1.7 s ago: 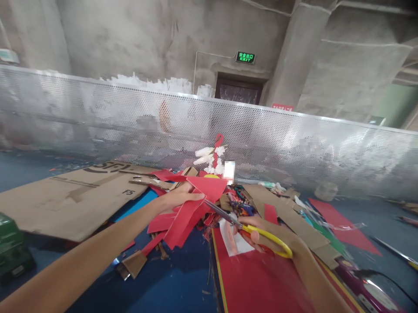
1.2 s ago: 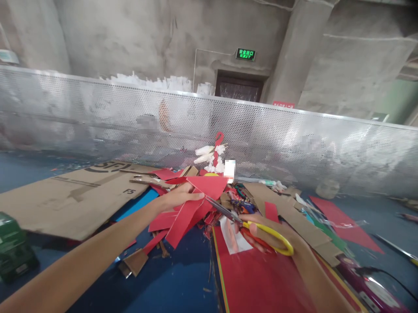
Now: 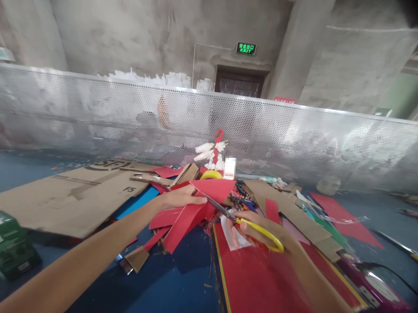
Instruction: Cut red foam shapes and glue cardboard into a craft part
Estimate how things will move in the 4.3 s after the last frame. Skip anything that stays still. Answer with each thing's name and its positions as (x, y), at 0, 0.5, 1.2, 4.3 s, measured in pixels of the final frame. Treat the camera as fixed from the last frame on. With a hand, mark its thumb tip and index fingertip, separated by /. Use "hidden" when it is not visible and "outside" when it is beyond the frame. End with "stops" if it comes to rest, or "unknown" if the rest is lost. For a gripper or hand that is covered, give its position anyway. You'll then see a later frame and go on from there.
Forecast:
red foam piece with rectangular panel: (186, 216) (185, 216) (193, 207) (190, 211)
left hand: (208, 200)/(216, 190) (208, 201)/(216, 190) (205, 189)/(205, 181) (209, 196)/(216, 183)

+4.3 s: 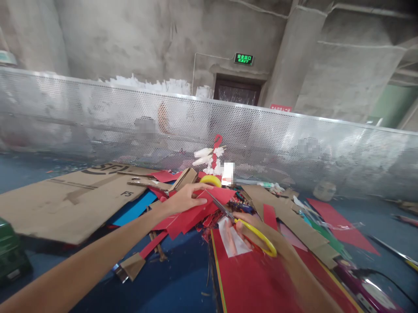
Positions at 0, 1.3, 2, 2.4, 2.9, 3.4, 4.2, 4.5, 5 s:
yellow-handled scissors: (243, 225) (241, 225) (239, 226) (240, 226) (241, 225) (263, 226) (263, 273) stops
red foam piece with rectangular panel: (188, 217) (187, 217) (187, 217) (188, 217) (187, 217) (188, 215) (195, 215) (176, 216) (169, 219)
irregular red foam offcut: hidden hidden hidden hidden hidden (220, 194) (230, 194) (255, 167) (261, 200)
left hand: (207, 201)/(214, 188) (207, 201)/(213, 190) (207, 201)/(214, 189) (207, 202)/(213, 190) (207, 203)/(213, 191) (206, 199)/(211, 187) (214, 201)/(219, 187) (209, 195)/(220, 177) (177, 220)/(184, 212)
right hand: (238, 222)/(229, 228) (231, 223)/(232, 228) (230, 223)/(228, 227) (225, 223)/(230, 228) (225, 225)/(232, 229) (251, 231)/(255, 230) (237, 201)/(233, 204) (256, 169)/(258, 166) (264, 192)/(270, 187)

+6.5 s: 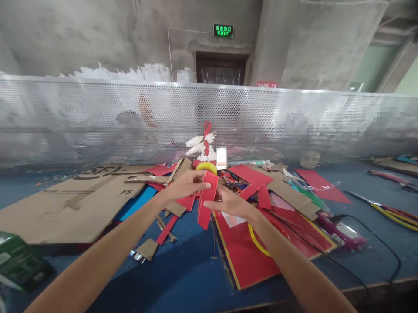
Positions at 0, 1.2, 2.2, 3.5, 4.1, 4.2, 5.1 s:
red foam piece with rectangular panel: (207, 200) (208, 200) (210, 206) (279, 174) (239, 185) (238, 187) (235, 188)
left hand: (212, 185)/(211, 185) (213, 198)/(220, 185) (205, 183)/(211, 177) (265, 196)/(263, 195) (241, 170)/(231, 171) (241, 170)/(231, 172) (237, 172)/(238, 168)
right hand: (204, 204)/(203, 200) (202, 206)/(203, 209) (201, 196)/(201, 202) (275, 160)/(275, 162) (242, 165)/(229, 173) (238, 167)/(228, 174) (224, 181)/(226, 187)

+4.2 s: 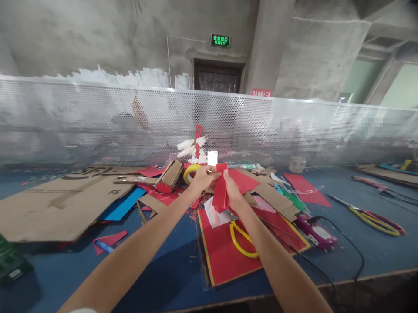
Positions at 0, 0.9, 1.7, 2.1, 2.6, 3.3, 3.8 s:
red foam piece with rectangular panel: (221, 189) (218, 190) (217, 197) (216, 195) (204, 209) (177, 236) (177, 236)
left hand: (224, 173)/(216, 175) (220, 174)/(222, 171) (215, 177)/(223, 171) (211, 175)/(220, 168) (197, 189)/(203, 184) (181, 207)/(189, 202) unknown
right hand: (223, 170)/(213, 176) (209, 183)/(210, 188) (209, 183)/(210, 191) (208, 182)/(207, 191) (198, 202)/(200, 200) (209, 197)/(210, 195) (214, 192)/(214, 193)

